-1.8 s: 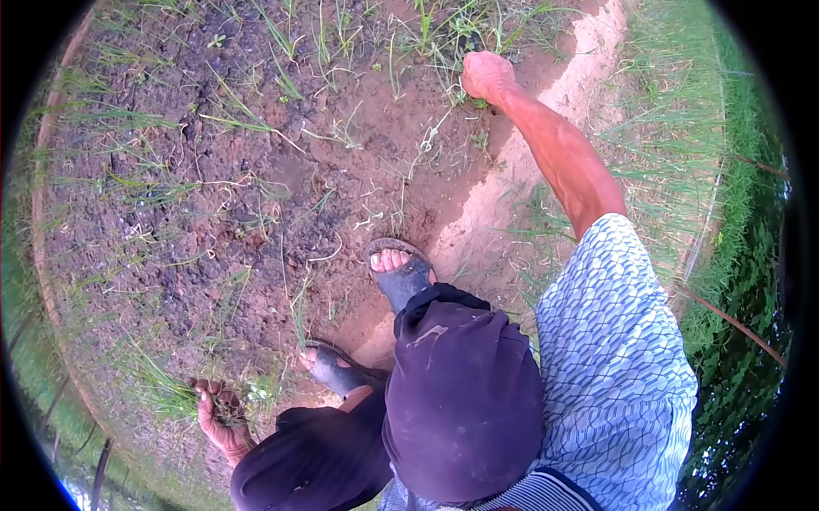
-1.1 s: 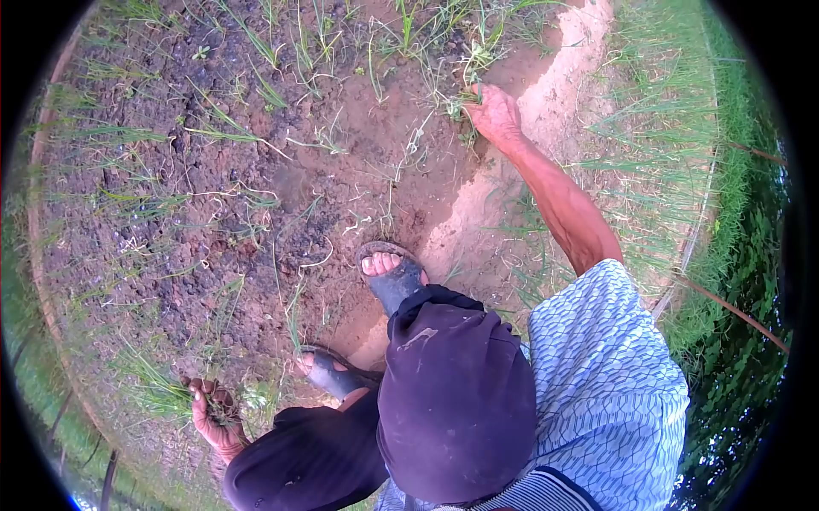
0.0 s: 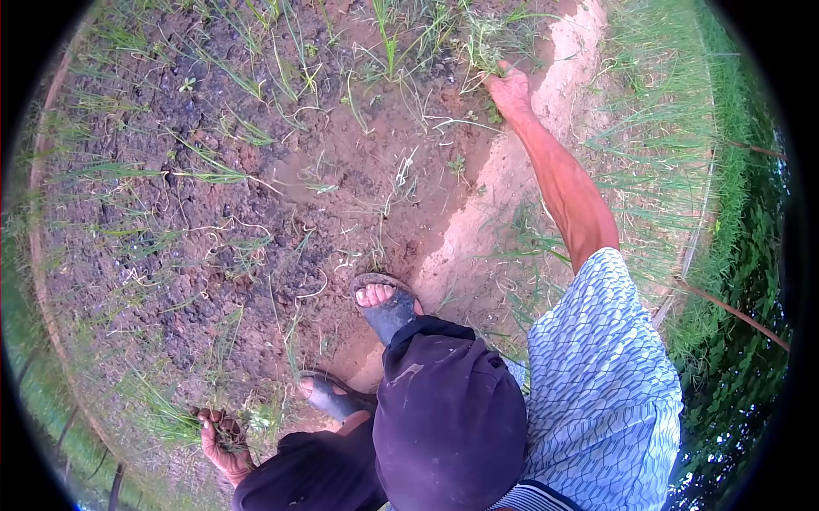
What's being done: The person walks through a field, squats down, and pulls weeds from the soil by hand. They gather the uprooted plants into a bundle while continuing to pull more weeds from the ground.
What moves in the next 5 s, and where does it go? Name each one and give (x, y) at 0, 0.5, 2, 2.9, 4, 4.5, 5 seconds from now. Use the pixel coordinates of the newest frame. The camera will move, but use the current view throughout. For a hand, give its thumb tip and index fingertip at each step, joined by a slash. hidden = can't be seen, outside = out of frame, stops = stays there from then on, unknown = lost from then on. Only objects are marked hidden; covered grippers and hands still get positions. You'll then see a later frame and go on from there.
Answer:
handful of grass with a leafy sprig: (486, 61) (490, 54) (399, 40) (385, 71) (365, 72) (368, 92) (356, 88)
right hand: (479, 75)/(487, 64) (473, 67)/(479, 63) (399, 58)/(402, 45) (387, 80)/(397, 65) (374, 81)/(377, 68) (382, 101)/(388, 89) (368, 95)/(367, 82)

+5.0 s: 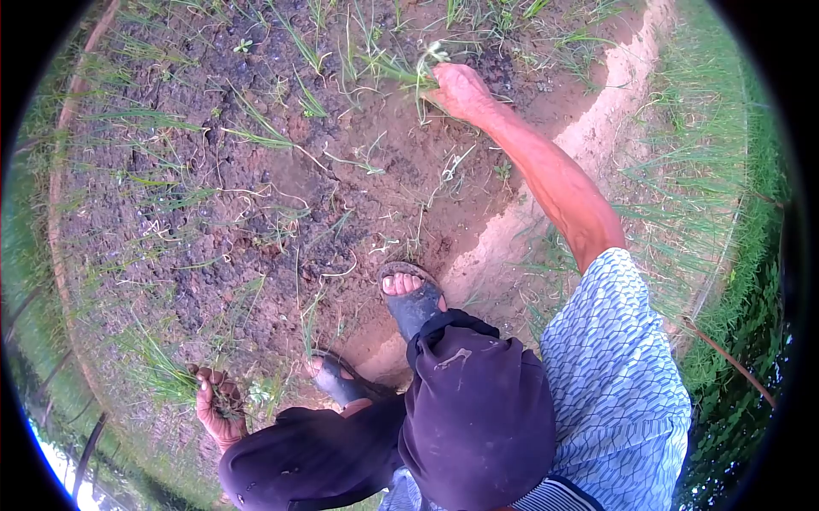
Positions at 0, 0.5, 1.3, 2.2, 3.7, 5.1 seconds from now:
handful of grass with a leafy sprig: (417, 78) (393, 78) (413, 23) (386, 13) (388, 30) (317, 35)
right hand: (428, 87)/(429, 75) (408, 86)/(413, 79) (398, 43)/(406, 40) (391, 29)/(402, 22) (370, 59)/(383, 62) (290, 20)/(287, 33)

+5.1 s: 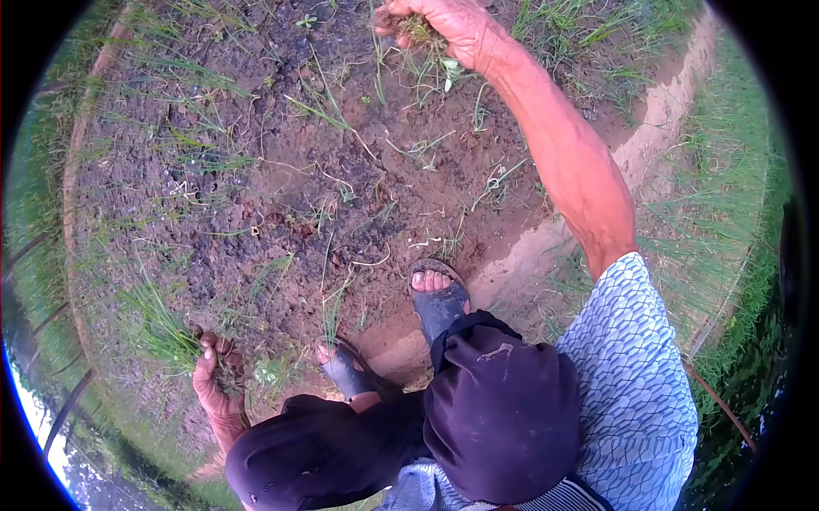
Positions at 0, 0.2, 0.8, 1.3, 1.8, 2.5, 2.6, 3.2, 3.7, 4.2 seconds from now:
large bundle of grass and weeds: (195, 349) (187, 309) (185, 331) (189, 389) (195, 385) (199, 388) (198, 390) (204, 418) (205, 417) (196, 405)
handful of grass with a leafy sprig: (412, 23) (246, 165) (170, 326) hidden hidden hidden hidden hidden hidden hidden
small rosette weed: (306, 22) (306, 22) (306, 22) (306, 22) (306, 22) (306, 22) (306, 22) (306, 22) (301, 22) (295, 82)
left hand: (210, 355)/(197, 326) (198, 310)/(197, 282) (210, 334)/(211, 312) (189, 398)/(185, 378) (198, 391)/(195, 375) (205, 396)/(202, 380) (206, 399)/(201, 383) (211, 422)/(205, 408) (211, 425)/(208, 412) (205, 412)/(200, 400)
right hand: (389, 2)/(383, 14) (237, 219)/(249, 217) (207, 359)/(211, 332) (416, 127)/(415, 126) (371, 117)/(374, 116) (341, 93)/(342, 97) (327, 103)/(324, 103) (266, 85)/(269, 80) (302, 25)/(299, 19) (291, 81)/(283, 81)

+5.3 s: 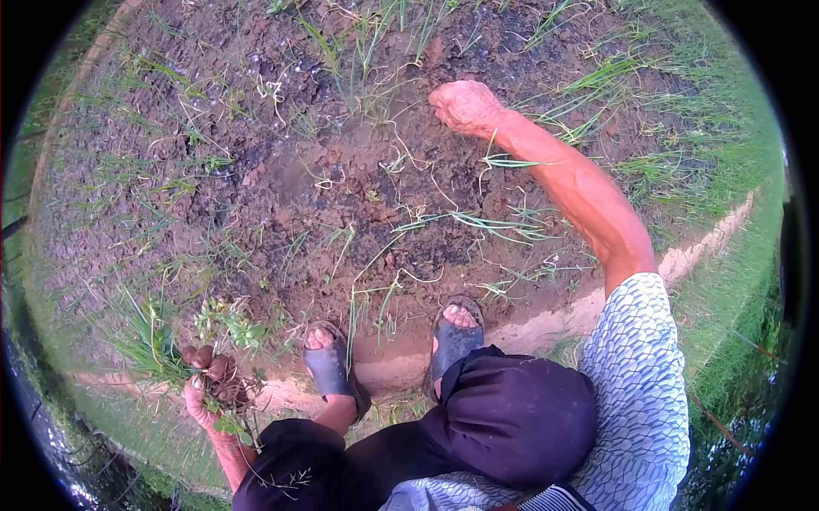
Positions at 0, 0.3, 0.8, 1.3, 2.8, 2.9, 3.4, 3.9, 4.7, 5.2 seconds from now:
large bundle of grass and weeds: (184, 367) (183, 345) (165, 347) (156, 351) (142, 352) stops
left hand: (197, 384)/(190, 361) (191, 364)/(187, 337) (166, 363)/(162, 337) (155, 369)/(151, 345) (144, 367)/(140, 347) stops
right hand: (445, 105)/(445, 102) (446, 126)/(441, 127) (419, 101)/(413, 94) (363, 170)/(347, 161) (342, 205)/(339, 196) (326, 209)/(322, 193) (308, 213)/(309, 205) (279, 209)/(279, 190) (278, 175)/(282, 160) (253, 152)/(257, 151)

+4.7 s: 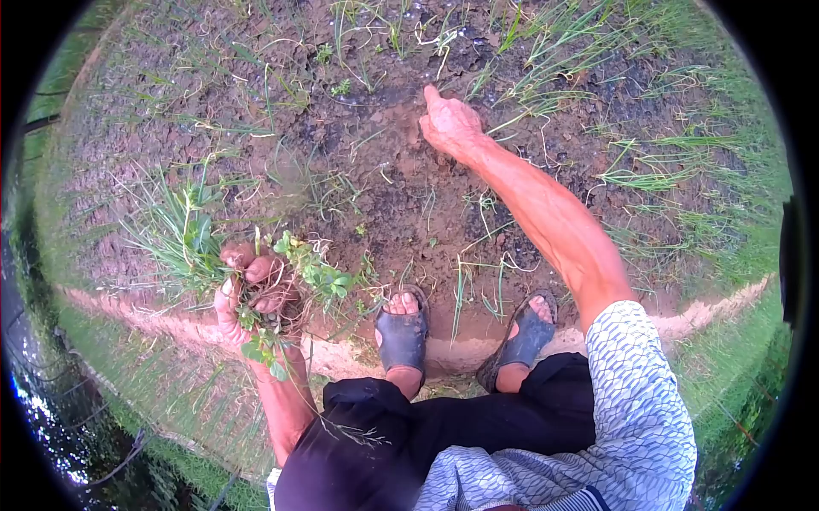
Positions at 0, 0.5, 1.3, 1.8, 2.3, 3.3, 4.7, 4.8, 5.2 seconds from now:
large bundle of grass and weeds: (220, 271) (209, 281) (214, 302) (218, 297) (219, 305) (222, 307) (231, 279) (241, 272) (280, 240)
thin grass tuft: (511, 34) (511, 34) (507, 37) (465, 56) (489, 28) (453, 23) (424, 42) (395, 55) (251, 244)
left hand: (224, 291)/(222, 261) (213, 300)/(214, 269) (218, 316)/(219, 291) (221, 314)/(224, 288) (222, 319)/(223, 292) (227, 323)/(227, 299) (259, 289)/(258, 262) (274, 273)/(279, 244) (316, 243)/(329, 226)
right hand: (426, 120)/(432, 108) (408, 87)/(409, 89) (500, 67)/(506, 64) (473, 67)/(481, 64) (490, 52)/(490, 53) (463, 50)/(465, 41) (442, 78)/(431, 70) (424, 102)/(408, 94) (354, 237)/(309, 211)

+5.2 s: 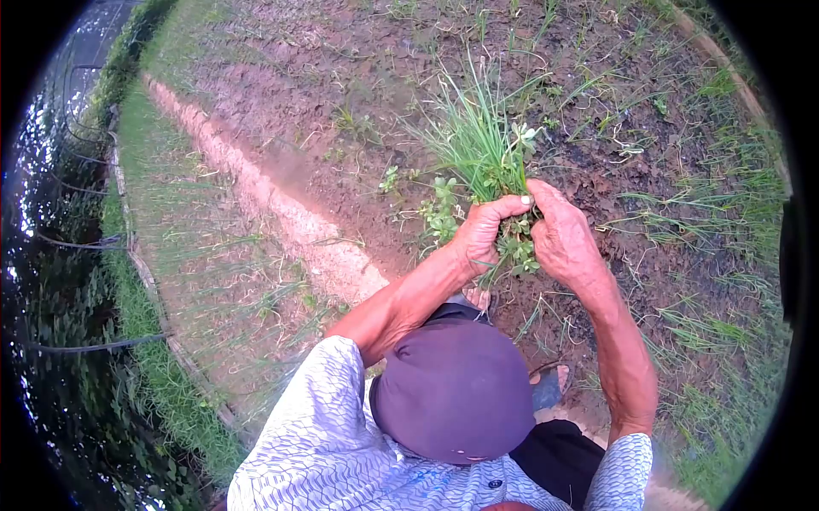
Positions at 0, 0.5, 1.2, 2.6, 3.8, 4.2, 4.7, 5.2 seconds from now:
large bundle of grass and weeds: (496, 179) (451, 173) (309, 229) (316, 230) (297, 224) stops
broad-leaved weed: (442, 215) (442, 215) (451, 217) (398, 221) hidden hidden hidden hidden
left hand: (523, 201)/(532, 199) (468, 183)/(481, 177) (316, 228)/(320, 231) (329, 229)/(335, 231) (303, 223)/(306, 226) (306, 223)/(309, 225) stops
right hand: (551, 218)/(537, 180) (498, 204)/(496, 164) (460, 205)/(463, 205) (417, 207)/(414, 201) (503, 201)/(505, 201) (478, 186)/(482, 183) (479, 180)/(487, 179) (484, 163)/(485, 161)

